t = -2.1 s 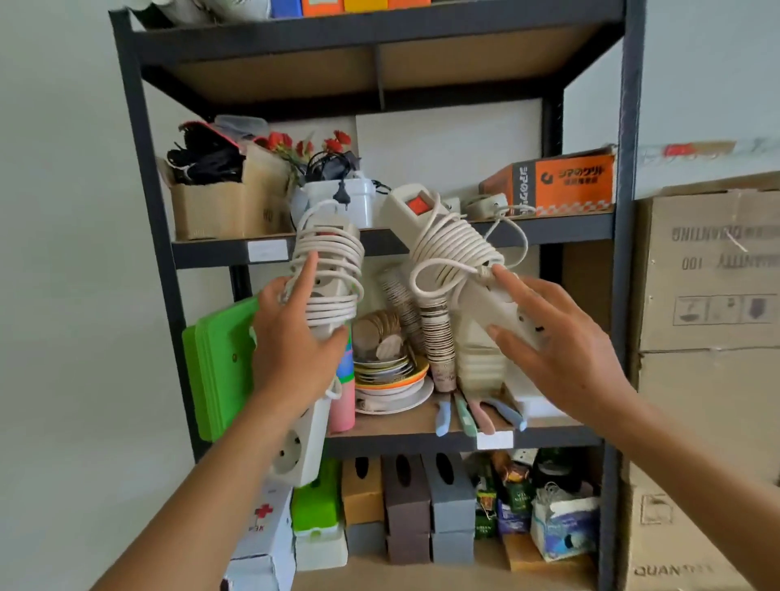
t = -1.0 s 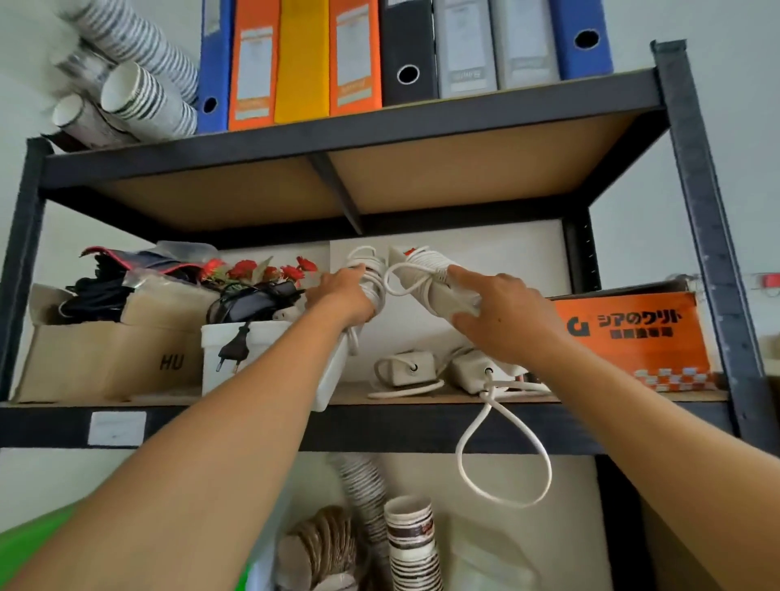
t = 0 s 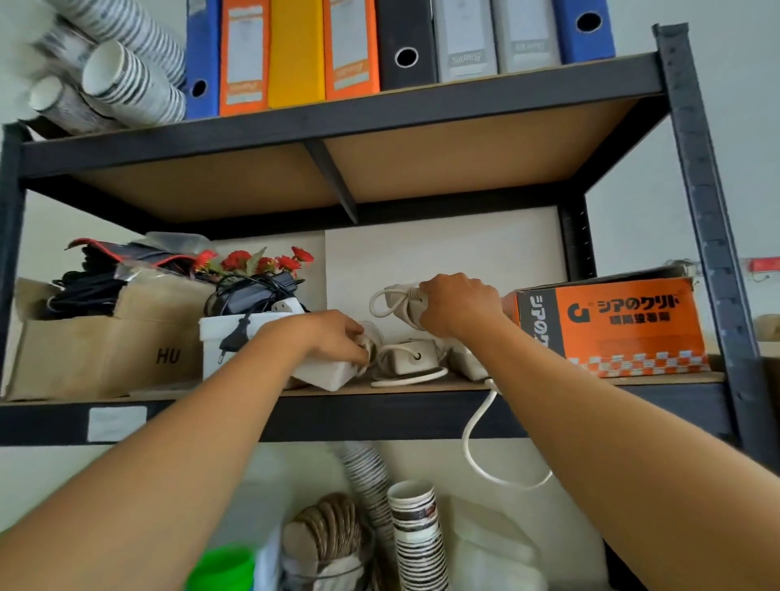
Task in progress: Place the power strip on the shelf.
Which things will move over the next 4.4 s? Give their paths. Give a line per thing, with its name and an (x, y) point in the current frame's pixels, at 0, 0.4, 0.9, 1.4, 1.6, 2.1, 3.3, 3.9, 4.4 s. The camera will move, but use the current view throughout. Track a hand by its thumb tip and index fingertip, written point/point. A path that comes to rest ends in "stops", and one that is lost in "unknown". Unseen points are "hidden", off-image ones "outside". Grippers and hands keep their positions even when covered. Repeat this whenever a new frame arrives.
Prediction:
white power strip with coiled cord: (331, 363) (341, 372) (350, 366) (336, 355) (334, 354) (320, 375) hidden hidden hidden
cord-wrapped white power strip with red switch: (412, 306) (382, 318) (375, 336) (350, 328) (356, 335) (357, 334) hidden hidden hidden
left hand: (367, 360)/(363, 328) (364, 363)/(364, 364) (361, 349)/(359, 354) (363, 362)/(348, 330) (352, 354)/(349, 342) (325, 388)/(308, 351) outside unknown
right hand: (427, 309)/(428, 296) (394, 312)/(401, 310) (350, 317)/(371, 311) (325, 333)/(351, 309) (338, 345)/(359, 318) (329, 392)/(356, 330) outside outside unknown

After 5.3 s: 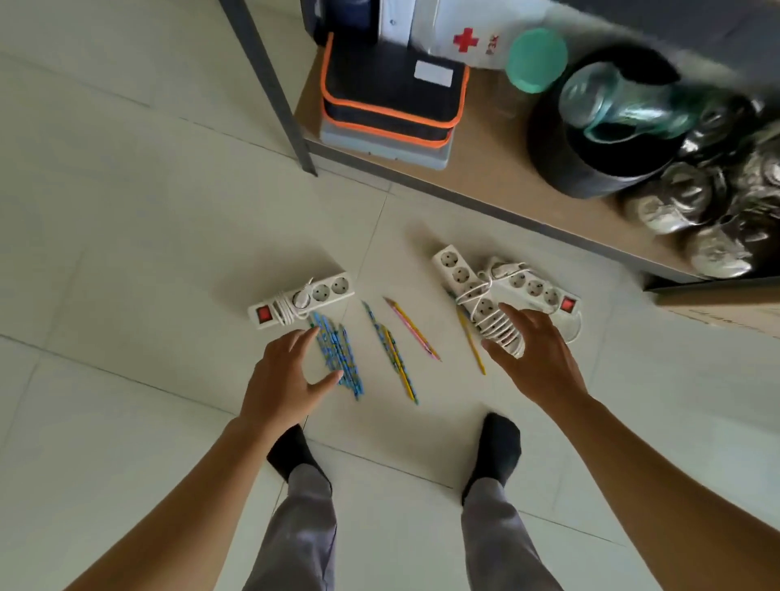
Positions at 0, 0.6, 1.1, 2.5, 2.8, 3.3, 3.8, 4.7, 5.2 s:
white power strip with wound cord and red switch: (301, 300) (301, 300) (317, 292) hidden hidden hidden hidden hidden hidden
long white power strip with wrapped cord: (478, 300) (478, 300) (467, 287) hidden hidden hidden hidden hidden hidden
left hand: (341, 369)/(313, 324) (305, 321)/(311, 276) (312, 317)/(315, 273) unknown
right hand: (485, 341)/(502, 303) (472, 338)/(482, 305) (475, 341)/(476, 306) unknown

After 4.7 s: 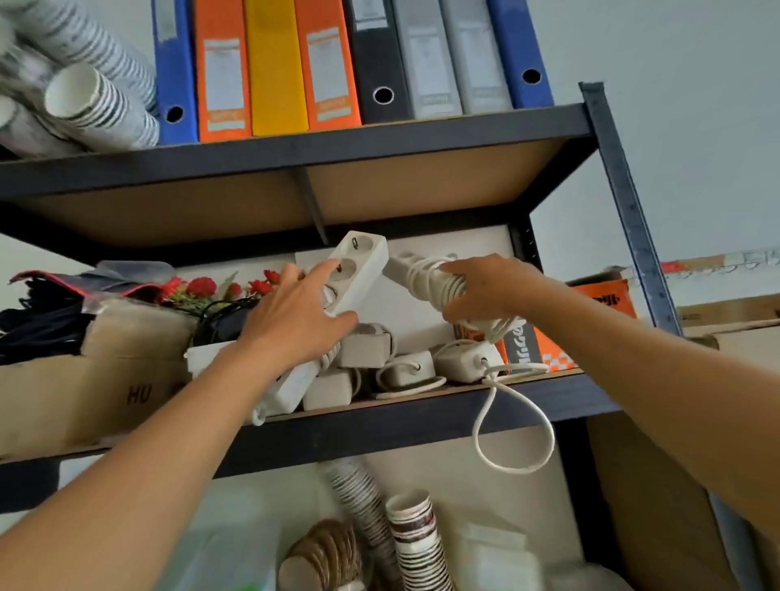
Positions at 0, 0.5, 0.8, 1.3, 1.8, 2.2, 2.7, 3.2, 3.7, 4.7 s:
white power strip with wound cord and red switch: (324, 317) (356, 290) (392, 277) (377, 310) (414, 317) (417, 321) (406, 319) (390, 327) (390, 327) hidden
long white power strip with wrapped cord: (436, 283) (461, 323) (445, 327) (450, 322) (449, 323) (440, 333) (443, 329) (452, 337) (452, 337) hidden
left hand: (353, 310)/(336, 251) (374, 287)/(361, 267) (400, 279)/(385, 265) (417, 302)/(407, 294) (428, 339)/(424, 294) (425, 329)/(414, 300) (415, 348)/(400, 307) (368, 489)/(335, 419) outside unknown
right hand: (445, 312)/(437, 265) (435, 315)/(439, 308) (432, 311)/(441, 309) (437, 306)/(438, 308) (428, 322)/(429, 306) (431, 315)/(431, 312) (430, 342)/(429, 315) (398, 485)/(401, 410) outside unknown

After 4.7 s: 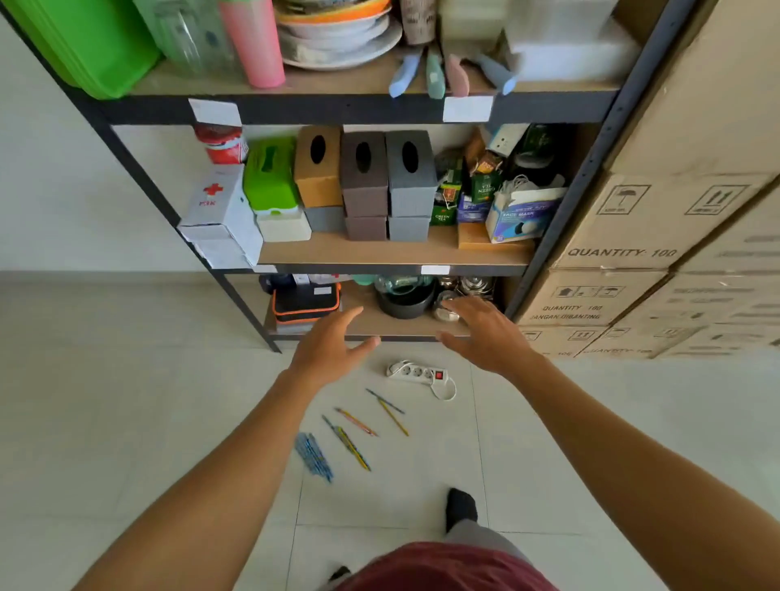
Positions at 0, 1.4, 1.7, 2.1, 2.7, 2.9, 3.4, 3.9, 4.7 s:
white power strip with loose cord loop: (418, 373) (418, 373) (413, 373) (409, 390) (411, 355) (405, 337) (401, 250) (405, 42) hidden
left hand: (380, 336)/(361, 305) (389, 420)/(376, 414) (387, 409)/(376, 402) (389, 409)/(379, 401) (385, 376)/(376, 359) (379, 357)/(367, 339) (358, 276)/(338, 249) (323, 79)/(293, 19) outside
right hand: (437, 332)/(444, 297) (416, 393)/(418, 378) (422, 388)/(416, 363) (418, 404)/(413, 384) (424, 372)/(419, 358) (420, 357)/(415, 343) (426, 286)/(417, 257) (447, 107)/(432, 56) outside

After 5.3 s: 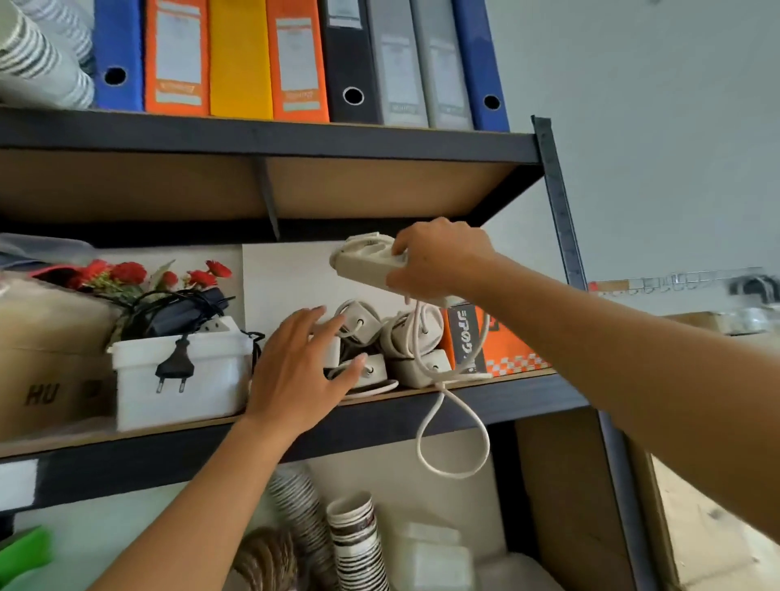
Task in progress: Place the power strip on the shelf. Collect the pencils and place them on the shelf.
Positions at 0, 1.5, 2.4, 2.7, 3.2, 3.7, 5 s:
white power strip with loose cord loop: (392, 268) (400, 300) (402, 297) (402, 297) hidden hidden hidden
left hand: (362, 358)/(341, 320) (345, 352)/(335, 327) outside/(243, 533) unknown
right hand: (392, 274)/(397, 255) (383, 328)/(393, 286) outside/(340, 530) outside unknown

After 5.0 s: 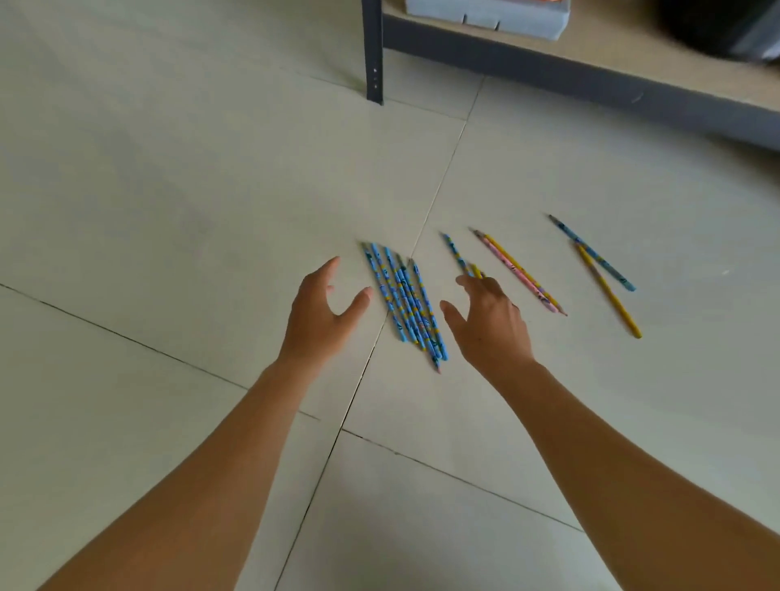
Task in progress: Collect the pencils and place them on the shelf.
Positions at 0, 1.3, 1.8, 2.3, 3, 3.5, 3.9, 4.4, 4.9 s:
bunch of blue patterned pencils: (406, 303) (387, 280) (404, 280) (401, 271) (413, 274) (425, 281) (415, 287) (412, 283) (398, 305)
bunch of yellow and blue pencils: (470, 271) (470, 271) (470, 271) (470, 271) (470, 271) (470, 271) (470, 271) (483, 299) (480, 318)
left hand: (371, 292)/(341, 260) (330, 279)/(341, 280) (395, 260)/(403, 272) (426, 256)/(432, 275) (423, 247)/(438, 257) (442, 256)/(455, 265) (429, 262)/(443, 274) (431, 261)/(434, 265) (426, 282)/(424, 293)
right hand: (445, 300)/(459, 277) (412, 302)/(411, 293) (410, 301)/(424, 303) (412, 305)/(424, 279) (423, 326)/(438, 324) (467, 297)/(449, 310) (500, 316)/(518, 307) (497, 321)/(505, 309) (477, 330)/(479, 333)

